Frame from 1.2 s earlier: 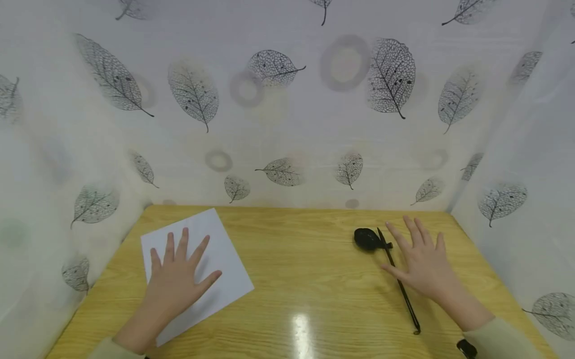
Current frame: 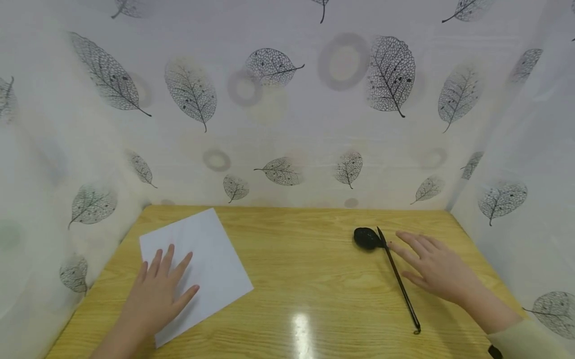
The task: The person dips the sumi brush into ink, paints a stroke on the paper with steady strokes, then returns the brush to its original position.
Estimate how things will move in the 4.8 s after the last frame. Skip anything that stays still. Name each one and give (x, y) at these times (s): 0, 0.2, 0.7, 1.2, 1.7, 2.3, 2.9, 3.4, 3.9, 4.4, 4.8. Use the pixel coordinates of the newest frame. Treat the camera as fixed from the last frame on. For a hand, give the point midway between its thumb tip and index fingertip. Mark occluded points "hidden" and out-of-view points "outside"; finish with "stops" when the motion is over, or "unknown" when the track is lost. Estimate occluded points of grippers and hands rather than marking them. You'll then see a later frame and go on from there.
white sheet of paper: (193, 269) (193, 269) (193, 269) (193, 269) (193, 269) (194, 269) (198, 272) (202, 273) (214, 273) (228, 271) (238, 269)
dark sumi brush: (398, 277) (398, 277) (398, 277) (398, 277) (398, 277) (398, 278) (396, 278) (395, 276) (394, 270) (392, 263) (390, 258)
left hand: (195, 272) (193, 276) (195, 287) (196, 291) (194, 296) (193, 298) (195, 303) (198, 305) (208, 307) (221, 305) (232, 300)
right hand: (395, 259) (394, 264) (397, 274) (397, 278) (398, 282) (399, 284) (399, 286) (399, 288) (398, 276) (394, 265) (392, 257)

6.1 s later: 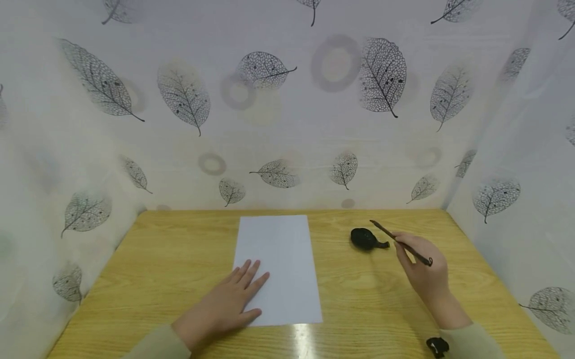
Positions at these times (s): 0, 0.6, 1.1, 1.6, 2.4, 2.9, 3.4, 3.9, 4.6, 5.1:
white sheet of paper: (277, 266) (287, 266) hidden hidden (295, 266) stops
dark sumi brush: (401, 242) (412, 234) (411, 231) (407, 230) (417, 229) (421, 230) (432, 230) (429, 232) stops
left hand: (266, 293) (278, 294) unknown
right hand: (396, 241) (410, 230) (409, 229) (405, 229) (417, 226) (422, 227) (430, 227) (430, 228) (428, 229) (426, 229)

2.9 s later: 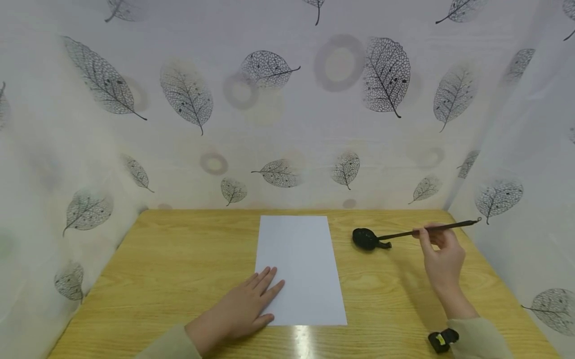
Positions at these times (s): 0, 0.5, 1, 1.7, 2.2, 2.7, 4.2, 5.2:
dark sumi brush: (424, 230) (435, 230) (432, 233) (429, 234) (427, 233) (435, 233) (438, 230) (412, 227)
right hand: (425, 227) (433, 228) (433, 229) (430, 230) (428, 230) (434, 231) (435, 226) (411, 223)

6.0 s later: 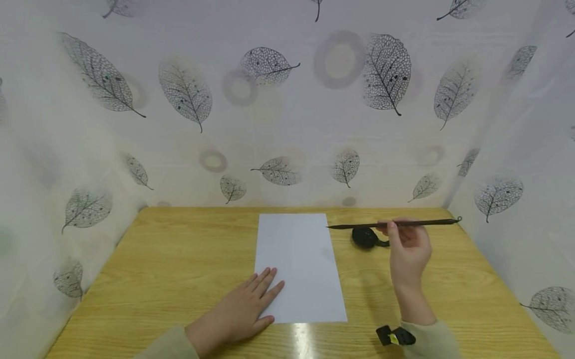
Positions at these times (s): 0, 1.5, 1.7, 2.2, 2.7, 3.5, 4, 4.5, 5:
dark sumi brush: (392, 224) (351, 227) (346, 229) (337, 231) (329, 234) (318, 234) stops
right hand: (391, 222) (352, 225) (348, 227) (338, 230) (329, 232) (317, 232) stops

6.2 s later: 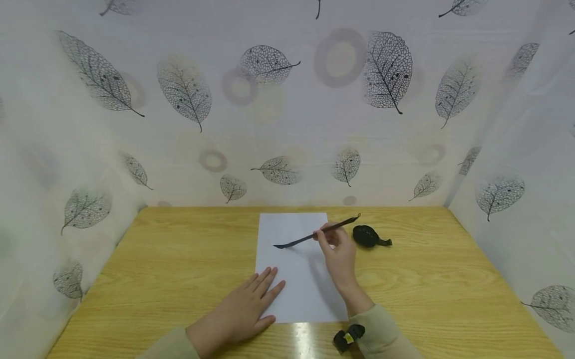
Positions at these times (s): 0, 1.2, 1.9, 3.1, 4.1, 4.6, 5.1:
dark sumi brush: (319, 233) (331, 232) (340, 233) (354, 233) (360, 234) stops
right hand: (318, 231) (330, 229) (339, 229) (352, 231) (358, 233) stops

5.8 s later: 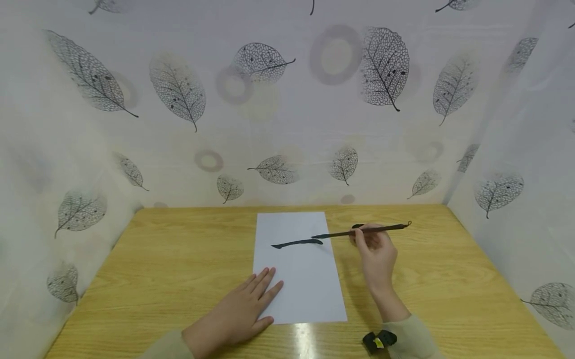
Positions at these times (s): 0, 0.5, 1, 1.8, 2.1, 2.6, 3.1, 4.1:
dark sumi brush: (360, 231) (364, 227) (372, 227) (384, 230) (388, 232) (390, 238) (387, 245) (388, 255)
right hand: (357, 230) (360, 226) (366, 225) (378, 225) (383, 227) (385, 236) (386, 240) (391, 254)

